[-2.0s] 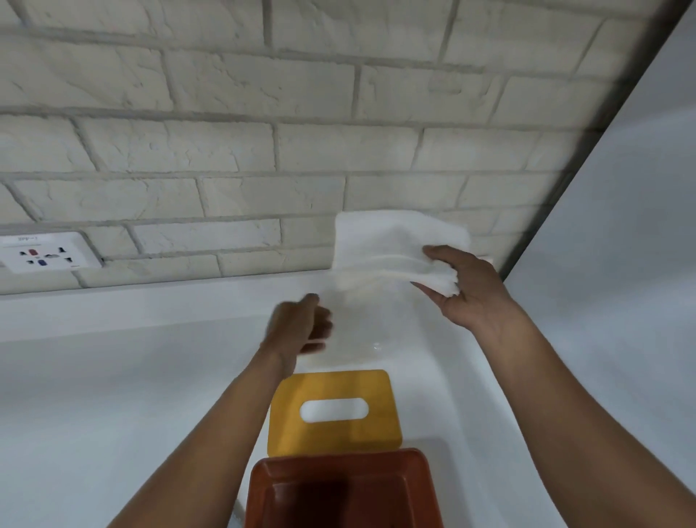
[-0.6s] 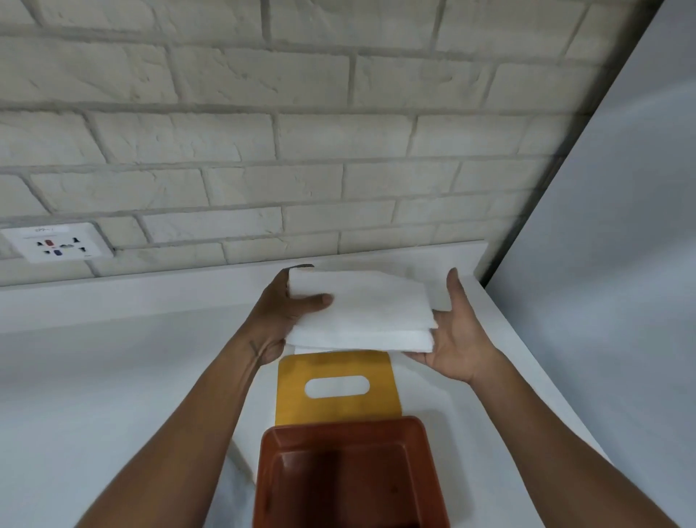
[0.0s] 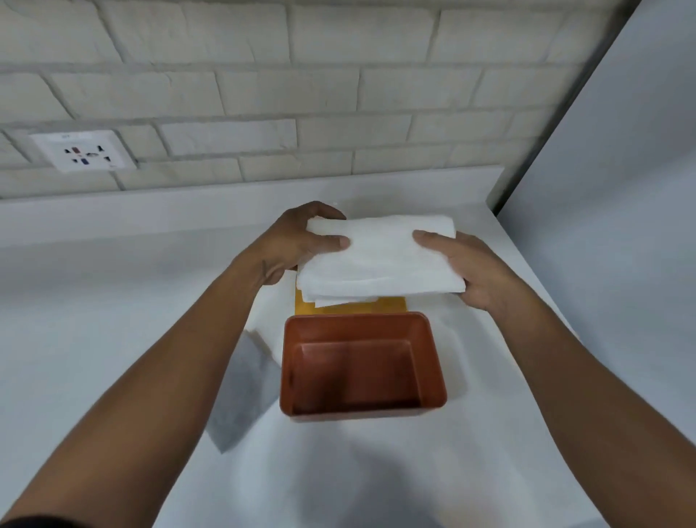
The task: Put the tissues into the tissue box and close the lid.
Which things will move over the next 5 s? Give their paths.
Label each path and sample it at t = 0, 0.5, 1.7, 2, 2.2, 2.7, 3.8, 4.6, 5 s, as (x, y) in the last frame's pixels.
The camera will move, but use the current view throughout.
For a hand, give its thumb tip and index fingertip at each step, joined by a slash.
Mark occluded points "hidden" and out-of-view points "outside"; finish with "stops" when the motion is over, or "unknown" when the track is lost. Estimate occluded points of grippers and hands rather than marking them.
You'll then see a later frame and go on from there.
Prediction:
stack of white tissues: (381, 258) (371, 351) (381, 340) (380, 329) (385, 324) (376, 345) (378, 343) (381, 336) (383, 333)
left hand: (351, 245)/(345, 222) (339, 335)/(342, 311) (362, 346)/(370, 287) (381, 336)/(403, 290) (363, 330)/(377, 311) (346, 347)/(349, 321) (342, 323)/(335, 317) (347, 343)/(344, 318) (355, 343)/(364, 301)
right hand: (412, 237)/(411, 239) (410, 341)/(413, 318) (408, 331)/(408, 311) (415, 312)/(410, 291) (430, 310)/(423, 293) (402, 333)/(405, 300) (417, 322)/(417, 310) (417, 328)/(419, 314) (421, 331)/(424, 311)

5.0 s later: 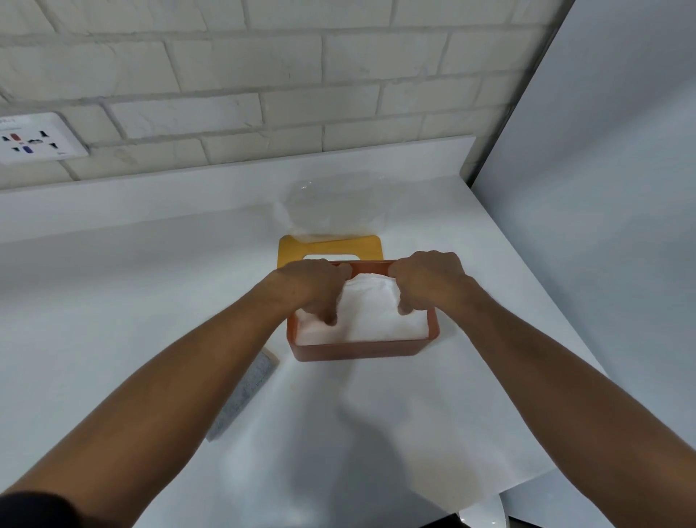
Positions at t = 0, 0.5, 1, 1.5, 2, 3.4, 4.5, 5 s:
left hand: (337, 323)/(343, 280) (335, 304)/(340, 273) (336, 299)/(342, 280) (349, 316)/(351, 306) (333, 258)/(335, 256) (355, 284)/(356, 275) (367, 280)/(360, 264) (354, 286)/(352, 289)
right hand: (401, 305)/(403, 286) (383, 328)/(377, 337) (378, 328)/(376, 307) (374, 329)/(369, 296) (388, 267)/(397, 266) (366, 286)/(369, 278) (370, 273)/(366, 267) (373, 284)/(366, 283)

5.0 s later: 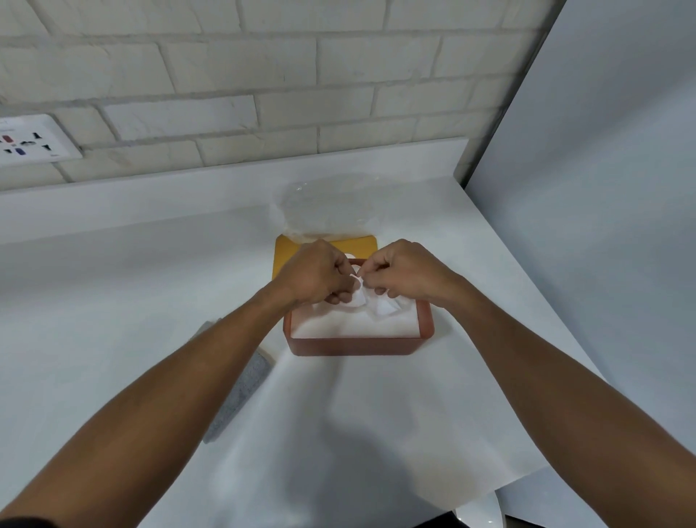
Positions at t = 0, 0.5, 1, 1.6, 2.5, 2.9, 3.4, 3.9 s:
stack of white tissues: (356, 315) (355, 317) (358, 289) stops
yellow slotted lid: (344, 246) (344, 246) (344, 246) (326, 248) (344, 249) (362, 298) (361, 293) (356, 289)
left hand: (351, 286)/(348, 290) (358, 300)/(355, 276) (332, 237)/(328, 239) (279, 255)/(266, 256) (301, 245)/(285, 252) (317, 294)/(304, 265) (315, 294)/(299, 256) (310, 293)/(298, 257)
right hand: (369, 285)/(362, 283) (356, 299)/(357, 285) (367, 277)/(368, 263) (384, 255)/(399, 263) (402, 257)/(404, 256) (426, 311)/(426, 271) (419, 303)/(423, 264) (416, 301)/(418, 265)

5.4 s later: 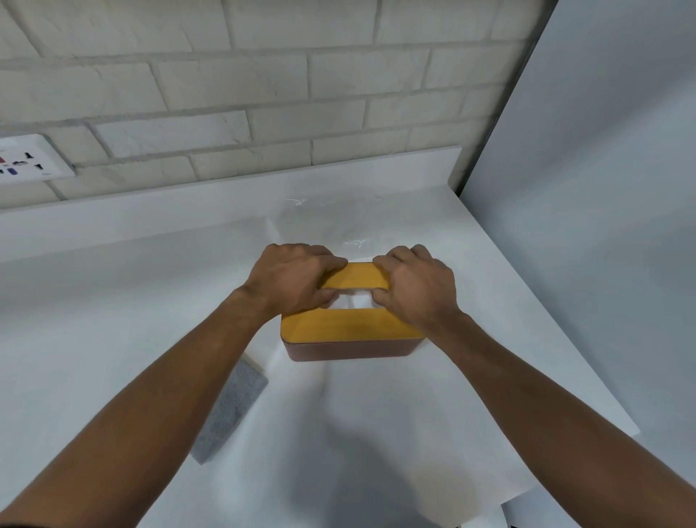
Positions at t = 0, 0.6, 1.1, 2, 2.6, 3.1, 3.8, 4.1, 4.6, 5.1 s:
left hand: (345, 284)/(351, 253) (339, 286)/(343, 256) (333, 319)/(338, 275) (319, 333)/(304, 251) (314, 329)/(299, 251) (327, 337)/(312, 249) (328, 339)/(316, 252) (328, 337)/(313, 252) (342, 322)/(325, 239) (340, 327)/(319, 240)
right hand: (379, 291)/(379, 267) (366, 281)/(377, 261) (382, 315)/(378, 275) (394, 328)/(386, 273) (403, 333)/(404, 252) (336, 292)/(325, 298) (324, 298)/(346, 313) (330, 298)/(353, 310) (359, 284)/(348, 274) (352, 272)/(345, 267)

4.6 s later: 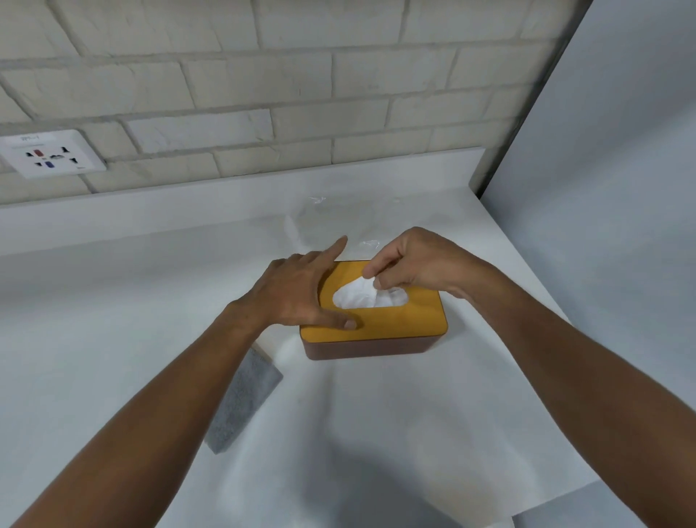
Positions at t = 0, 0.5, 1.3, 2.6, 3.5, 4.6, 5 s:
stack of white tissues: (371, 296) (371, 296) (371, 296) (371, 296) (371, 296) (371, 296) (351, 314)
single white tissue: (368, 293) (369, 295) (378, 200) (363, 213) (356, 237) (355, 243) hidden
left hand: (358, 322)/(344, 238) (356, 327)/(337, 239) (368, 299)/(374, 298) (329, 191)/(344, 187) (329, 233)/(343, 229) (352, 256)/(354, 239) (360, 282)/(356, 270)
right hand: (377, 285)/(366, 274) (370, 272)/(363, 267) (412, 170)/(410, 164) (389, 182)/(390, 184) (319, 300)/(330, 296) (325, 317)/(340, 314) (330, 340)/(339, 320)

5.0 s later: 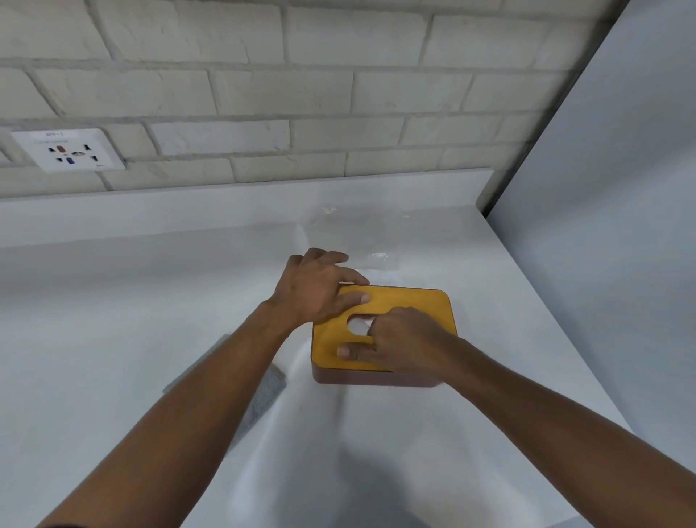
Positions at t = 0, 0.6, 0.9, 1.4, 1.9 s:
stack of white tissues: (361, 326) (382, 322) (392, 318) (399, 323) (400, 334)
left hand: (370, 293)/(365, 281) (372, 290)/(370, 280) (376, 320)/(382, 313) (370, 332)/(364, 314) (364, 345)/(354, 325)
right hand: (339, 350)/(346, 330) (386, 308)/(368, 300) (379, 314)/(368, 286) (426, 346)/(460, 325) (431, 352)/(421, 321)

